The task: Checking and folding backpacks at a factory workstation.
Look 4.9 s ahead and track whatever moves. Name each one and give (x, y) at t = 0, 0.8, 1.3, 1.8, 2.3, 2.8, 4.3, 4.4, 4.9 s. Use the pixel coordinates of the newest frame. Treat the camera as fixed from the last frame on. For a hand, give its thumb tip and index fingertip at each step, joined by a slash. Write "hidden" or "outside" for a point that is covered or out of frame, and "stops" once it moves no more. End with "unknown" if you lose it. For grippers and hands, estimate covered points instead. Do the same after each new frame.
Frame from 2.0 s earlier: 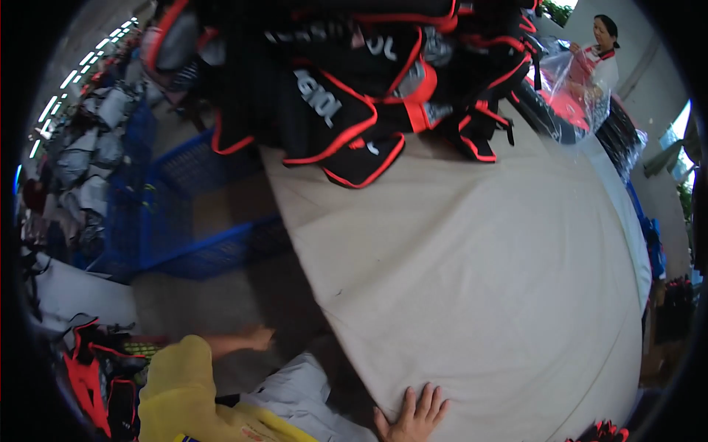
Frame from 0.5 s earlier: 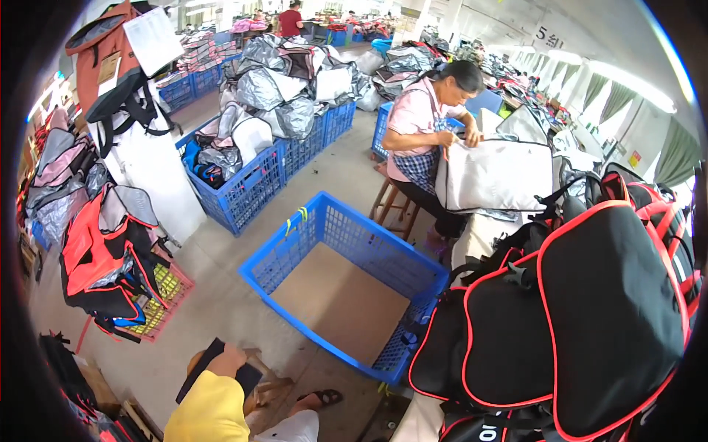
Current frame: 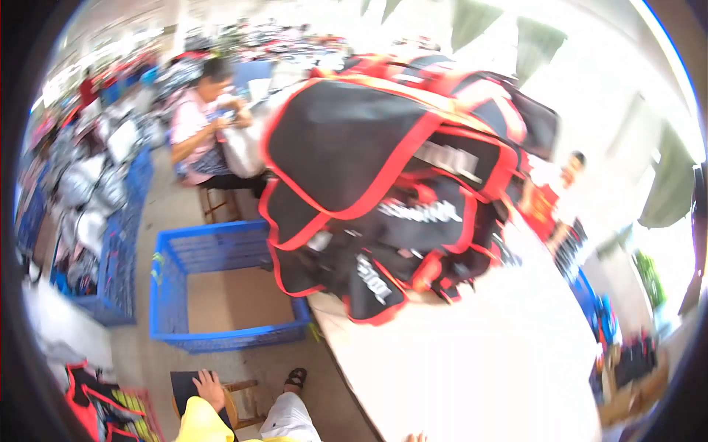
black and neon-red backpack: (382, 127) (382, 127) (382, 127) (382, 127) (665, 339) (571, 425) (473, 419) (471, 417) (465, 416)
wooden stool with dark seat pad: (212, 402) (217, 387) (224, 393) stops
left hand: (220, 383)/(215, 373) (261, 436)/(255, 427) (277, 344)/(272, 337) (426, 117)/(418, 111) (632, 377)/(632, 360) (627, 375)/(631, 355) (405, 435)/(394, 424) (392, 437)/(385, 430) (384, 428)/(379, 412)

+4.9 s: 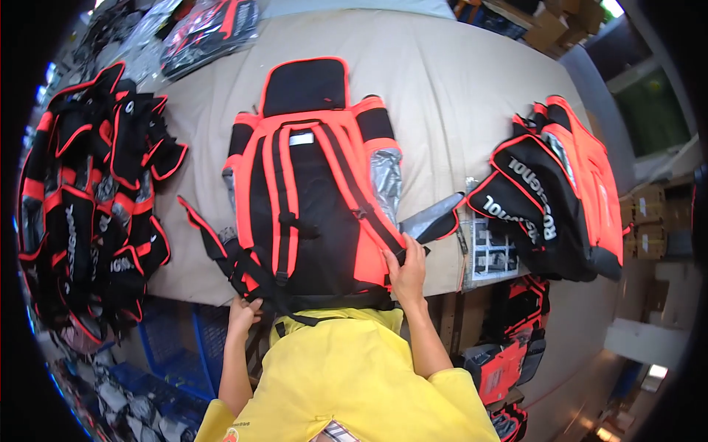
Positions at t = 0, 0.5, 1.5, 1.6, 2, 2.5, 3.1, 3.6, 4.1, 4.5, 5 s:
black and neon-red backpack: (313, 201) (292, 196) (250, 190) (238, 192) (252, 199) (251, 186) (265, 179) (288, 179) (291, 185) (271, 189) (263, 189)
left hand: (260, 301)/(249, 290) (254, 294)/(246, 290) (234, 270)/(229, 252) (241, 270)/(240, 255) (218, 310)/(220, 310) (225, 266)/(224, 258) (269, 188)/(272, 188) (279, 215)/(274, 200) (282, 230)/(281, 216) (231, 308)/(237, 300) (199, 248)/(201, 252)
right hand: (388, 252)/(406, 234) (366, 241)/(373, 218) (312, 267)/(319, 228) (271, 256)/(263, 220) (293, 275)/(295, 259) (286, 272)/(283, 256) (278, 194)/(295, 174) (305, 190)/(303, 188) (311, 189)/(309, 187) (297, 186)/(297, 183) (256, 207)/(250, 179)

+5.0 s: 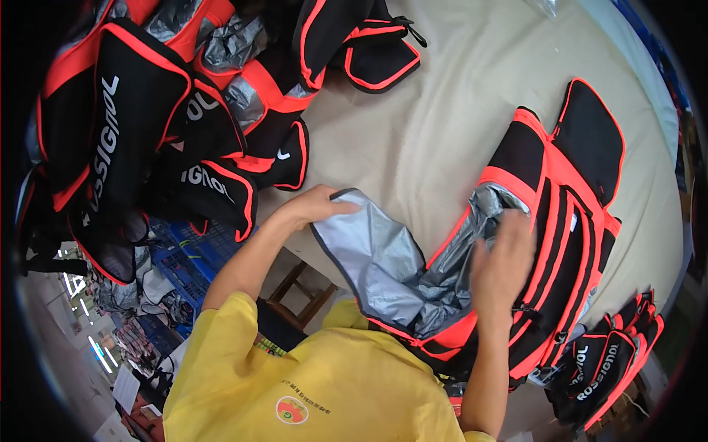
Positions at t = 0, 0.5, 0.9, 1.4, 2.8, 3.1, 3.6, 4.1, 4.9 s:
black and neon-red backpack: (514, 254) (515, 253) (518, 257) (536, 333) (537, 295) (531, 277) (531, 261) (538, 244) (548, 253)
left hand: (349, 205)/(343, 204) (320, 224)/(330, 221) (312, 216)/(323, 224) (325, 270)/(319, 254) (453, 319)/(468, 305) (462, 312)/(467, 296) (524, 198)/(532, 170) (519, 201)/(527, 171) (519, 193)/(527, 165)
right hand: (479, 245)/(503, 216) (359, 289)/(362, 264) (371, 283)/(375, 260) (437, 376)/(447, 369) (499, 344)/(530, 337) (478, 352)/(506, 342) (601, 223)/(607, 220) (548, 143)/(550, 140) (645, 197)/(639, 190)

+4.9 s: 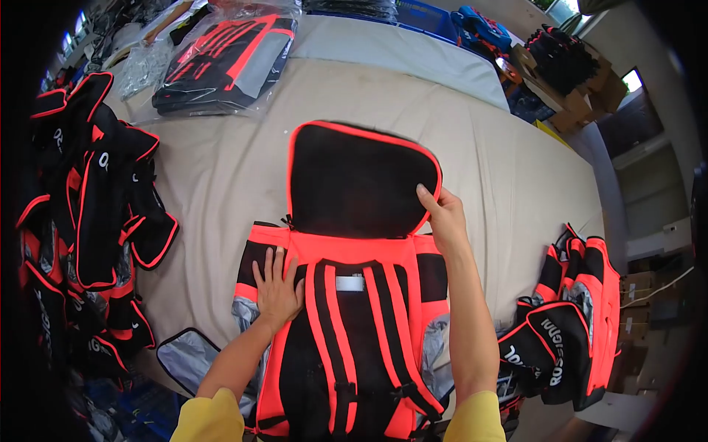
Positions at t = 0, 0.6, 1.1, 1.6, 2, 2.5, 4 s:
black and neon-red backpack: (343, 320) (346, 342) (339, 346) (337, 345) (340, 342) (342, 332) (345, 308)
left hand: (302, 283)/(294, 258) (317, 325)/(326, 316) (337, 318)/(328, 312) (337, 313)/(329, 307) (327, 341)/(331, 331) (319, 371)/(329, 351) (313, 200)/(310, 186)
right hand: (419, 191)/(412, 190) (424, 329)/(415, 311) (383, 332)/(391, 323) (457, 344)/(453, 347) (474, 403)/(476, 408) (401, 332)/(413, 314) unknown

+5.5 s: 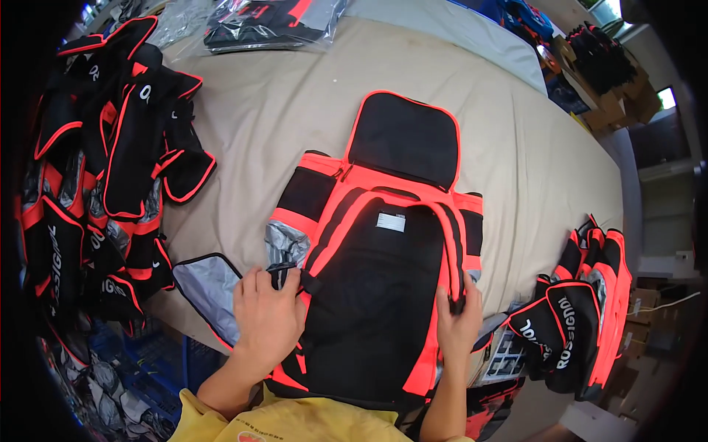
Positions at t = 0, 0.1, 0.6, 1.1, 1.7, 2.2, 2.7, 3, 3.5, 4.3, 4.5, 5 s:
black and neon-red backpack: (376, 276) (377, 274) (376, 267) (378, 264) (375, 258) (374, 273) (366, 281) (372, 287) (370, 296) (371, 299) (378, 314) (387, 353)
left hand: (296, 297)/(291, 270) (298, 294)/(290, 277) (319, 185)/(324, 185) (336, 199)/(349, 205) (377, 335)/(381, 318) (393, 331)/(400, 311) (429, 219)/(418, 209) (422, 225)/(414, 214) (412, 226)/(408, 216) (307, 353)/(302, 326) (290, 357)/(278, 324) (297, 434)/(295, 433)
right hand: (438, 296)/(466, 275) (449, 259)/(459, 250) (464, 237)/(438, 224) (470, 245)/(445, 228) (402, 327)/(405, 306) (403, 326)/(423, 302) (335, 370)/(346, 345) (338, 371)/(349, 347) (337, 373)/(350, 351) (340, 337)/(345, 319) (370, 318)/(369, 314) (378, 360)/(368, 348)

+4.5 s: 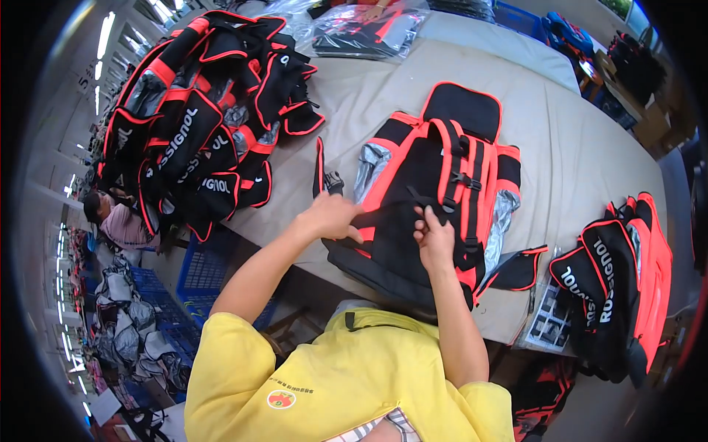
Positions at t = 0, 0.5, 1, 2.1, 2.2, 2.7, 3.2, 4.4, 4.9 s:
black and neon-red backpack: (434, 208) (437, 209) (429, 211) (409, 193) (411, 194) (437, 209) (434, 214) (437, 214) (448, 211)
left hand: (357, 240)/(355, 214) (350, 250)/(350, 241) (396, 298)/(403, 289) (417, 295)/(448, 273) (419, 287)/(445, 275) (357, 255)/(362, 238) (356, 267)/(358, 244) (441, 315)/(453, 307) (461, 296)/(464, 294)
right hand: (427, 209)/(427, 211) (430, 251)/(423, 253) (450, 276)/(448, 268) (454, 326)/(484, 262) (455, 323)/(488, 261) (488, 281)/(504, 250) (559, 425)/(590, 386) (509, 322)/(511, 308) (506, 317)/(504, 298)

